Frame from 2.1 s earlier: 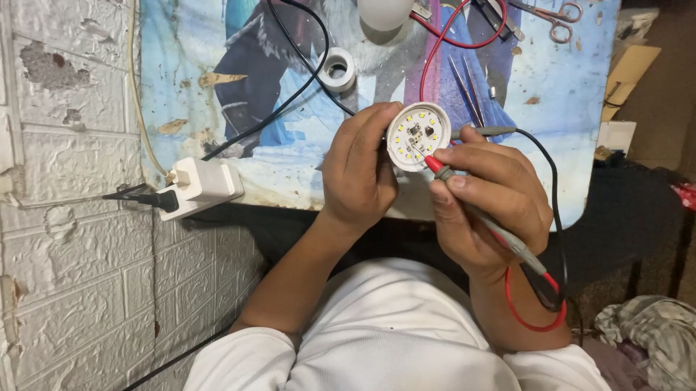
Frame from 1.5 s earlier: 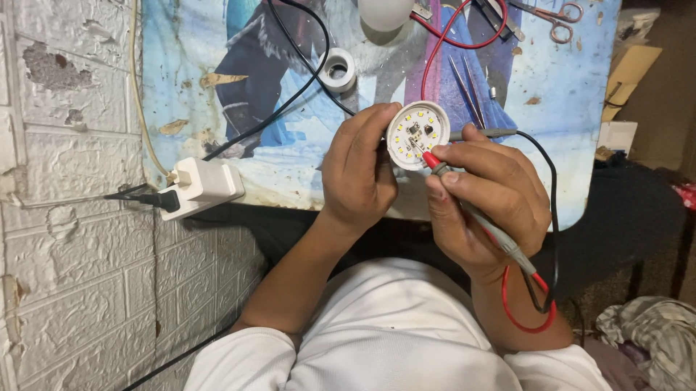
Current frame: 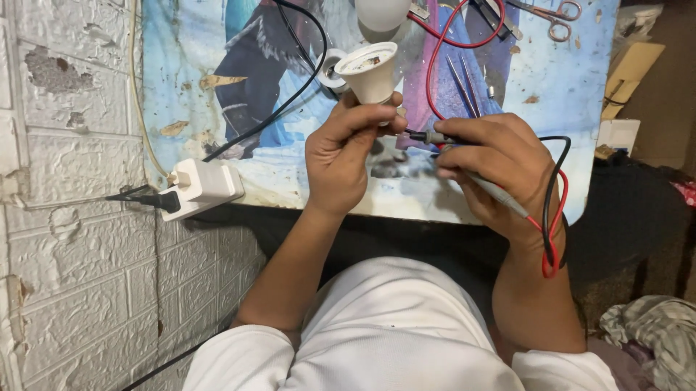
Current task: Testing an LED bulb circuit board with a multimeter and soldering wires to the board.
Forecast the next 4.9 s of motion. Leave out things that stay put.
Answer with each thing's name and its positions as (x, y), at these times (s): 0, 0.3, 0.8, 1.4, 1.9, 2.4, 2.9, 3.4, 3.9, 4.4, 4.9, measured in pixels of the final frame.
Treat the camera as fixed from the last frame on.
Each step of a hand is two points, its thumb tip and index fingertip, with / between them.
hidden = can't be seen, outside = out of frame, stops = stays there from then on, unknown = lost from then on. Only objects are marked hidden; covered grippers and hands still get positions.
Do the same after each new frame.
white LED bulb body with exposed circuit board: (370, 76) (383, 75) (393, 81) (399, 115) (425, 162) (428, 174) (406, 122) (412, 123) (416, 134) (439, 172) (447, 205)
red and grey multimeter probe: (492, 190) (495, 184) (495, 188) (548, 193) (595, 202) (576, 210) (475, 176) (476, 180) (507, 177) (587, 210) (601, 211)
black and grey multimeter probe: (446, 138) (450, 134) (447, 139) (455, 137) (476, 184) (453, 172) (436, 163) (435, 165) (459, 165) (485, 184) hidden
left hand: (377, 121)/(392, 114) (392, 133)/(401, 92) (406, 143)/(407, 102) (396, 160)/(421, 154) (419, 198)/(406, 160) (423, 208)/(438, 205) (395, 160)/(421, 148) (413, 174)/(427, 146) (412, 178)/(429, 166) (438, 211)/(438, 187) (429, 225)/(440, 226)
right hand: (441, 168)/(439, 164) (442, 167)/(441, 157) (447, 170)/(440, 163) (506, 209)/(489, 177) (515, 192)/(522, 171) (497, 197)/(505, 185) (440, 157)/(442, 152) (440, 163)/(442, 158) (477, 173)/(453, 144) (532, 222)/(533, 184) (543, 222)/(527, 199)

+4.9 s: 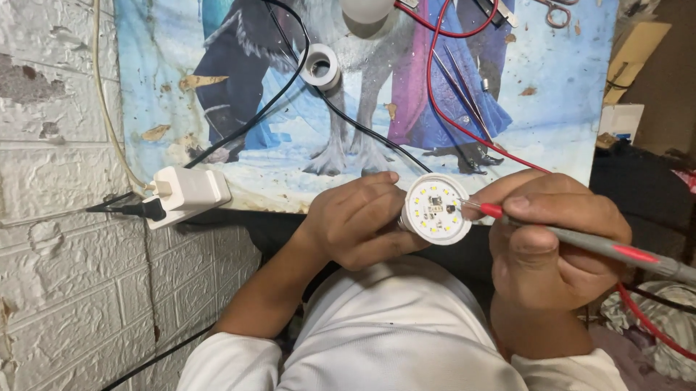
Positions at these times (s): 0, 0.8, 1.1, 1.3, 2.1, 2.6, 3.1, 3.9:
white LED bulb body with exposed circuit board: (436, 210) (440, 218) (441, 217) (442, 217) (428, 190) (358, 149) (398, 139) (367, 140)
red and grey multimeter probe: (587, 241) (575, 253) (570, 253) (571, 253) (616, 196) (486, 220) (481, 106) outside
black and grey multimeter probe: hidden hidden hidden hidden (475, 196) (437, 193) outside (495, 3)
left hand: (418, 231)/(429, 232) (418, 234)/(419, 236) (418, 231)/(423, 235) (416, 232)/(424, 236) (419, 222)/(423, 214) (394, 192)/(378, 169) (395, 175)/(407, 142) (387, 147)/(353, 87)
right hand: (532, 235)/(517, 207) (512, 244)/(495, 223) (503, 244)/(487, 223) (501, 243)/(485, 222) (618, 198)/(561, 197) (453, 221)/(443, 222) outside (530, 69)/(532, 69)

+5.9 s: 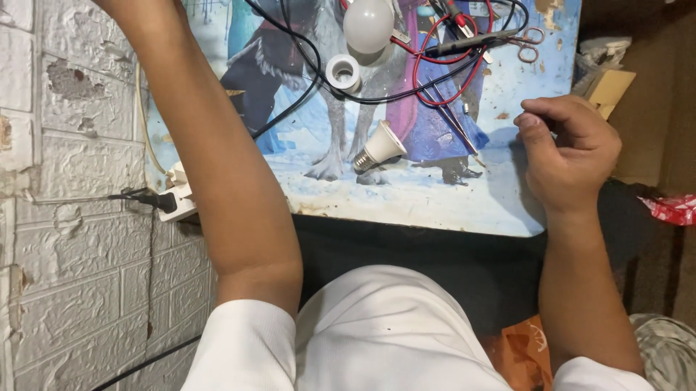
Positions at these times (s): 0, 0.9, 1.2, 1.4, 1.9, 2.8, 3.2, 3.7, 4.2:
white LED bulb body with exposed circuit board: (380, 148) (380, 148) (380, 148) (380, 148) (380, 148) (392, 157) (399, 161) (402, 177) (429, 170)
yellow-handled soldering iron: hidden (673, 67) (661, 84) (641, 97) (598, 104) (560, 121) (461, 136) (462, 156) (515, 132)
small cylindrical capacitor: (467, 109) (467, 109) hidden hidden hidden (436, 137) (363, 140) (366, 172) (392, 182)
right hand: (525, 112)/(528, 108) (608, 76)/(623, 85) (588, 131)/(603, 120) (567, 138)/(576, 128) (541, 144)/(546, 137) (504, 166)/(511, 156) (391, 201)/(435, 183) (382, 202)/(427, 198) (456, 181)/(489, 184)

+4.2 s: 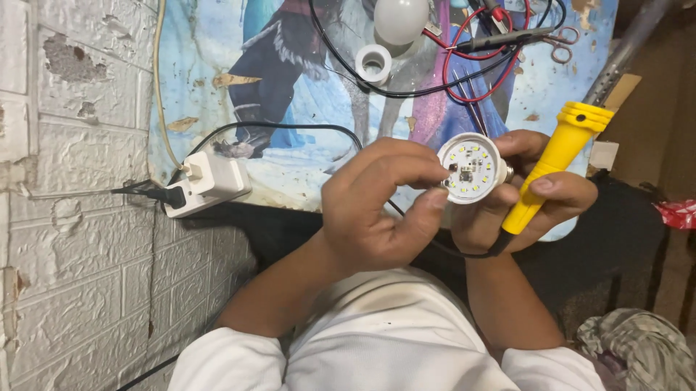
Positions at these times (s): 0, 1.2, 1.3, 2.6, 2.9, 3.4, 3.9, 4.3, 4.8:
white LED bulb body with exposed circuit board: (471, 168) (428, 169) (430, 168) (405, 158) (408, 152) (416, 149) stops
yellow-handled soldering iron: (575, 133) (501, 126) (474, 135) (468, 132) (468, 130) (464, 138) (460, 141) (468, 138) (472, 132)
small cylindrical capacitor: (446, 182) (419, 170) (417, 169) hidden hidden (411, 168) (412, 170) (417, 168) (403, 165)
left hand: (441, 187)/(442, 172) (405, 174)/(403, 176) (408, 174)/(402, 179) (391, 165)/(391, 154) (390, 164)/(393, 155) (403, 169)/(401, 160) (403, 167)/(408, 161) (407, 165)/(412, 159) (399, 162)/(400, 153)
right hand: (503, 182)/(540, 187) (439, 198)/(488, 181) (430, 181)/(465, 189) (402, 202)/(458, 177) (407, 195)/(453, 175) (426, 174)/(453, 183) (423, 180)/(453, 186) (429, 177)/(461, 184) (420, 182)/(459, 179)

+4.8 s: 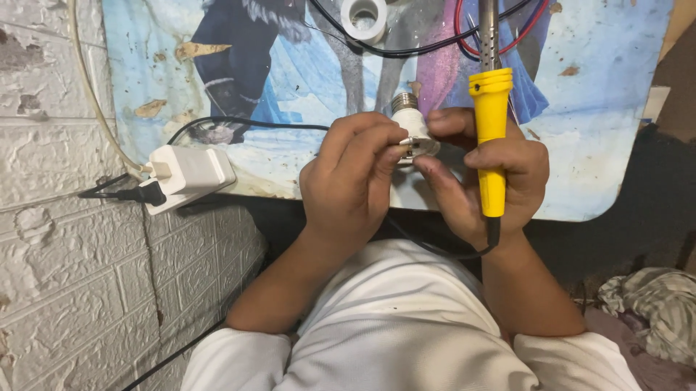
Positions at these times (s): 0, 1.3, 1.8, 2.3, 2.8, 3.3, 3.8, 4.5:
yellow-handled soldering iron: (490, 101) (493, 101) (485, 100) (489, 102) (487, 104) (485, 102) (479, 97) (507, 95)
left hand: (398, 145)/(400, 132) (392, 135)/(394, 122) (387, 143)/(390, 133) (391, 147)/(388, 136) (393, 145)/(389, 135) (391, 142)/(390, 136) (390, 138)/(389, 131) (378, 135)/(377, 131)
right hand: (426, 165)/(473, 161) (421, 172)/(474, 164) (411, 178)/(463, 164) (411, 178)/(462, 165) (411, 179)/(462, 168) (410, 178)/(458, 164) (406, 176)/(453, 155) (451, 187)/(490, 152)

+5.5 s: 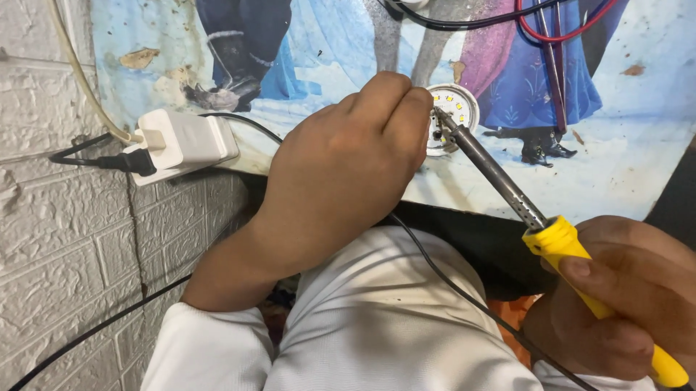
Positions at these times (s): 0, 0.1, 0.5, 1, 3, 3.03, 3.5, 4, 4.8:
yellow-handled soldering iron: (557, 243) (555, 240) (561, 246) (556, 244) (581, 248) (578, 245) (562, 242) (574, 237) hidden
left hand: (396, 105)/(401, 122) (397, 106)/(402, 120) (395, 108)/(403, 117) (397, 106)/(402, 120) (407, 116)/(412, 115) (406, 115)/(412, 116) (409, 113)/(414, 113) (407, 116)/(415, 114) (405, 114)/(407, 115)
right hand: (635, 289)/(579, 259) (635, 295)/(579, 256) (626, 301)/(579, 267) (619, 282)/(582, 262) (609, 265)/(604, 284) (608, 257)/(621, 290) (588, 272)/(592, 259) (588, 275)/(629, 283) unknown

